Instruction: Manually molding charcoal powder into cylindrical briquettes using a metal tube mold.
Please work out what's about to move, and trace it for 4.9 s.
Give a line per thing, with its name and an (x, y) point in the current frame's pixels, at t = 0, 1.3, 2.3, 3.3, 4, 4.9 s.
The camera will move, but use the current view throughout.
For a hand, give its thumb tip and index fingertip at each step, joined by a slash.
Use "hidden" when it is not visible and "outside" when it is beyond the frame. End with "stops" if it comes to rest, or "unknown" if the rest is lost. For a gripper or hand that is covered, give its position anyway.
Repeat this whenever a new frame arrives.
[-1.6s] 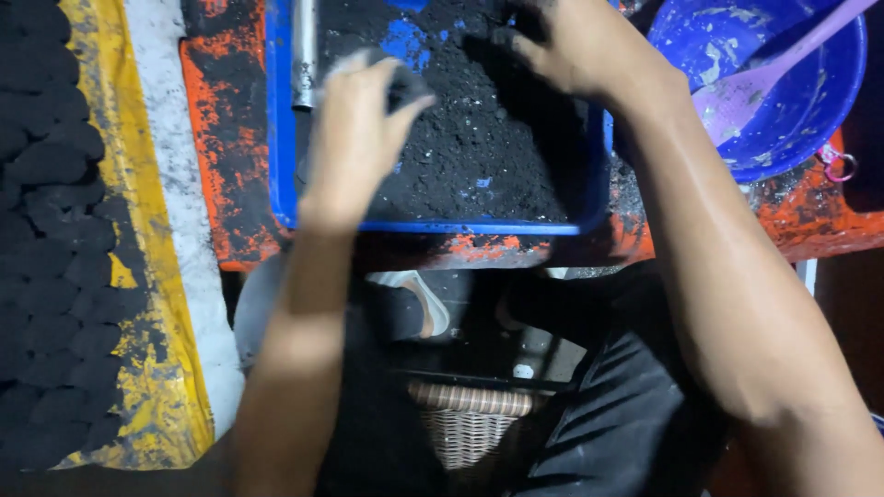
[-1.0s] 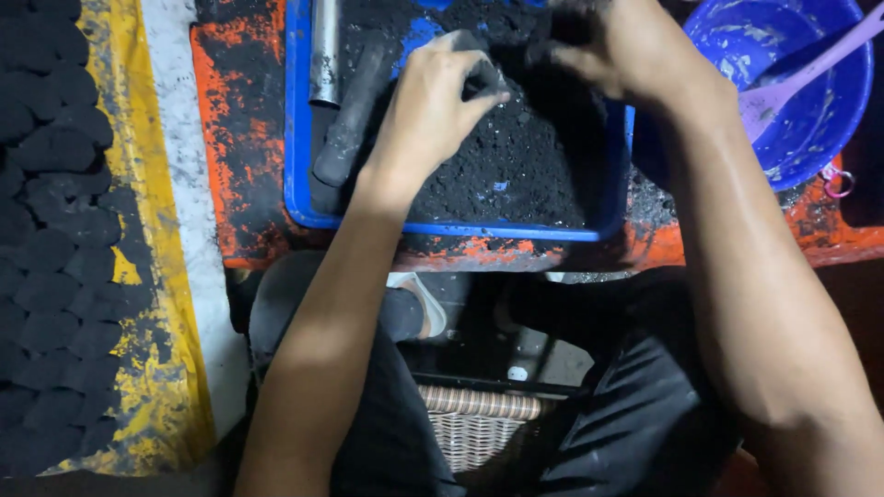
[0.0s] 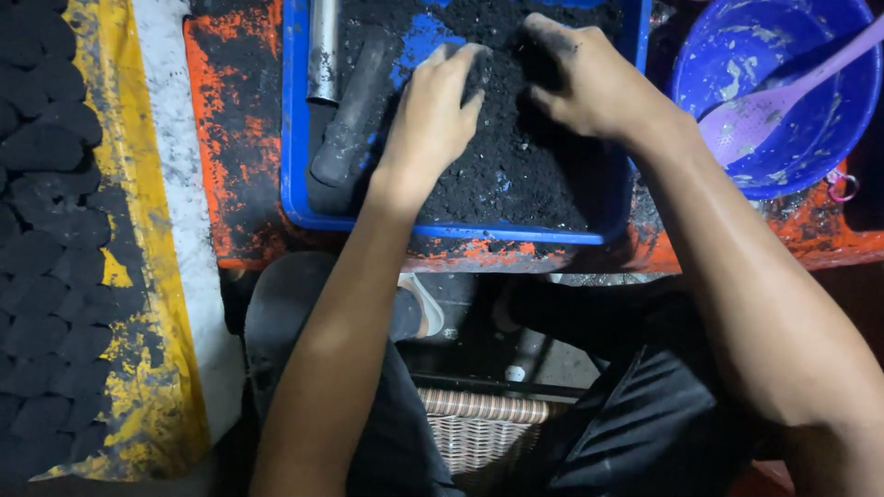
left hand: (479, 88)/(479, 44) (482, 90)/(479, 49) (492, 88)/(486, 57) (469, 86)/(469, 48) (501, 82)/(462, 83) (479, 62)/(468, 24)
right hand: (533, 86)/(507, 35) (540, 67)/(532, 13) (595, 62)/(592, 10) (580, 82)/(534, 83) (594, 47)/(570, 22) (532, 55)/(513, 39)

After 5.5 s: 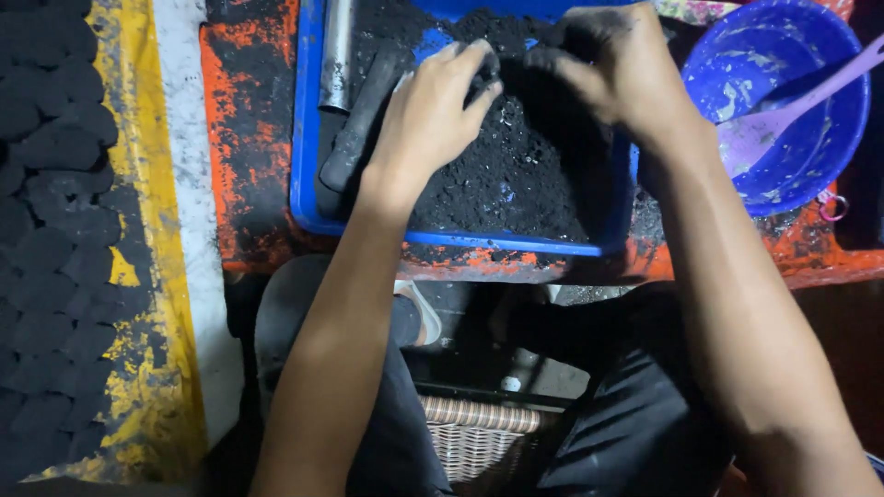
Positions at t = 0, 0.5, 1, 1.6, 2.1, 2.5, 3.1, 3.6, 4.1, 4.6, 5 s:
black charcoal powder: (514, 135) (512, 128) (509, 127) (503, 127) (509, 132) (520, 142) (507, 118) (507, 120) (519, 127) stops
left hand: (495, 85)/(485, 46) (452, 86)/(474, 46) (469, 89)/(465, 71) (446, 59)/(452, 23) (462, 49)/(460, 32) (525, 112)/(486, 95) (530, 135)/(487, 94) (475, 127)/(464, 79) (506, 97)/(476, 58) (509, 91)/(465, 138) (514, 110)/(452, 44)
right hand: (533, 53)/(554, 57) (524, 70)/(497, 30) (553, 70)/(544, 58) (533, 66)/(537, 67) (562, 68)/(544, 63) (550, 113)/(544, 89) (501, 165)/(525, 59) (545, 124)/(537, 65) (536, 115)/(550, 54) (565, 100)/(585, 100) (544, 210)/(593, 71)

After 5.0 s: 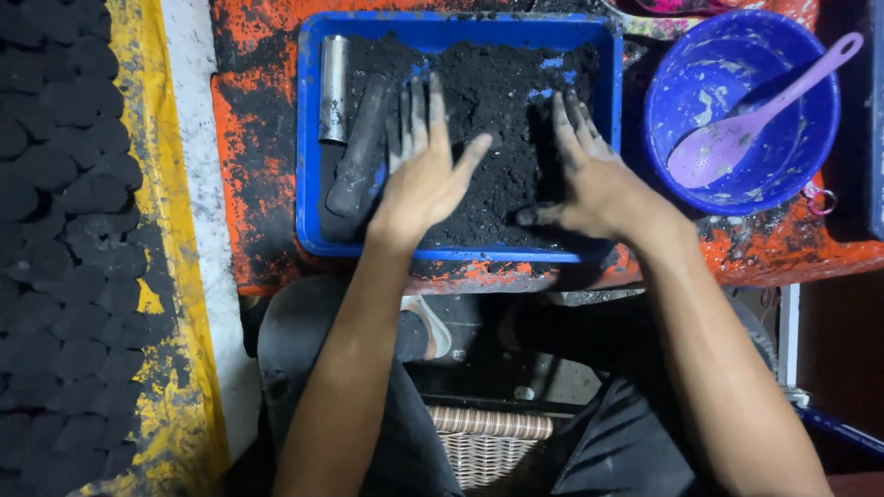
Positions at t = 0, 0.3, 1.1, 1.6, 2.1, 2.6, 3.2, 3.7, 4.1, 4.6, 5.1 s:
black charcoal powder: (500, 145) (483, 133) (495, 144) (495, 145) (500, 146) (499, 145) (497, 131) (503, 138) (505, 137) (500, 148) (496, 147)
left hand: (488, 131)/(428, 76) (503, 116)/(470, 66) (500, 97)/(492, 98) (490, 90)/(457, 127) (487, 98)/(460, 134) (478, 103)/(456, 105) (522, 127)/(481, 74) (480, 121)/(462, 131) (499, 110)/(491, 76) (485, 112)/(455, 126) (508, 120)/(465, 67)
right hand: (525, 221)/(560, 91) (474, 153)/(498, 83) (511, 116)/(523, 121) (495, 115)/(545, 132) (523, 106)/(543, 123) (529, 99)/(533, 109) (480, 166)/(504, 74) (540, 139)/(513, 80) (512, 121)/(506, 85) (524, 127)/(548, 123) (468, 222)/(504, 102)

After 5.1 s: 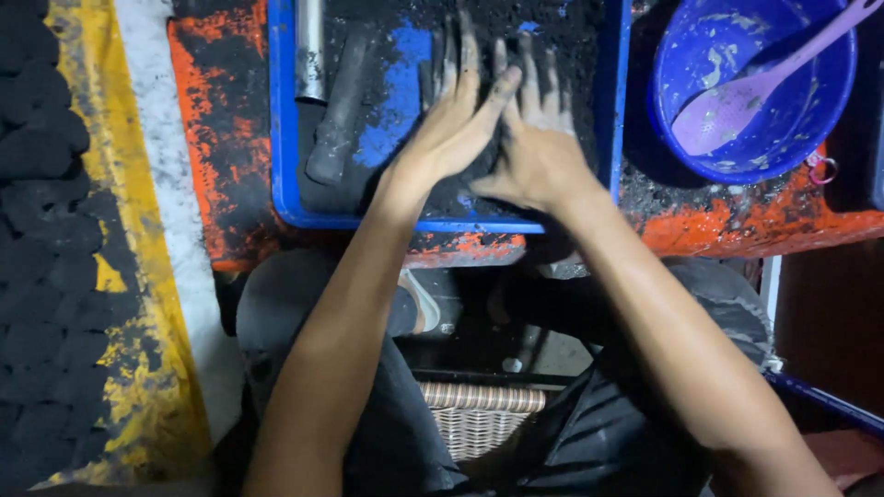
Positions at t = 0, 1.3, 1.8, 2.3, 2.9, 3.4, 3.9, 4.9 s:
black charcoal powder: (497, 104) (498, 101) (499, 102) (484, 84) (504, 90) (505, 97) (506, 95) (498, 93)
left hand: (513, 71)/(465, 9) (475, 55)/(467, 58) (487, 91)/(438, 36) (498, 58)/(475, 30) (496, 28)/(474, 66) (492, 25)/(457, 82) (496, 32)/(449, 87) (481, 53)/(461, 16)
right hand: (465, 188)/(508, 52) (534, 56)/(532, 60) (507, 180)/(534, 39) (488, 71)/(489, 14) (519, 51)/(542, 55) (551, 63)/(557, 73) (547, 53)/(571, 71) (540, 83)/(509, 27)

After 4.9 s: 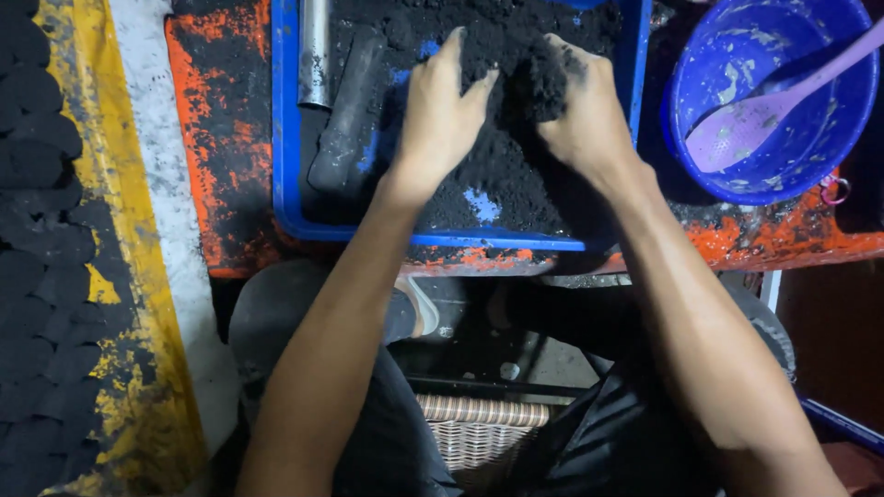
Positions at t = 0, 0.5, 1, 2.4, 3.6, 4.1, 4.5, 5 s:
black charcoal powder: (508, 113) (506, 117) (510, 104) (509, 105) (483, 110) (506, 102) (523, 98) (513, 86)
dark gray plunger rod: (347, 112) (347, 112) (377, 102) (370, 99) stops
left hand: (492, 72)/(472, 33) (490, 71)/(476, 58) (501, 30)/outside (480, 87)/(490, 40) (453, 19)/(467, 14) (502, 80)/(505, 37) (524, 9)/outside (501, 99)/(494, 48)
right hand: (553, 106)/(523, 48) (516, 101)/(530, 71) (532, 31)/outside (500, 107)/(519, 119) (457, 109)/(482, 94) (536, 38)/(533, 69) (480, 133)/(501, 138) (542, 34)/(537, 56)

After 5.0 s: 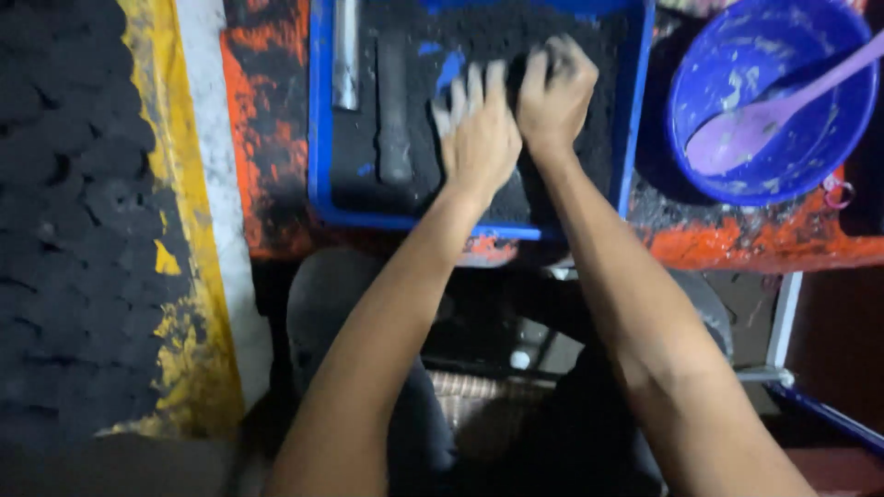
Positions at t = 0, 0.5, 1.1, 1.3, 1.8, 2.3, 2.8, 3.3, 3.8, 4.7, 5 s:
left hand: (504, 115)/(497, 71) (497, 31)/outside (502, 111)/(498, 70) (518, 78)/(521, 34) (502, 80)/(494, 33) (493, 49)/(453, 12) (528, 53)/(520, 40) (500, 82)/(493, 44) (501, 72)/(492, 33) (493, 77)/(478, 36) (503, 71)/(482, 73)
right hand: (538, 60)/(534, 78) (500, 123)/(513, 133) (531, 72)/(542, 100) (544, 82)/(550, 108) (523, 132)/(566, 71) (517, 41)/(547, 10) (532, 31)/(531, 48) (526, 38)/(527, 43) (522, 55)/(534, 53) (523, 73)/(533, 75) (526, 59)/(546, 84)

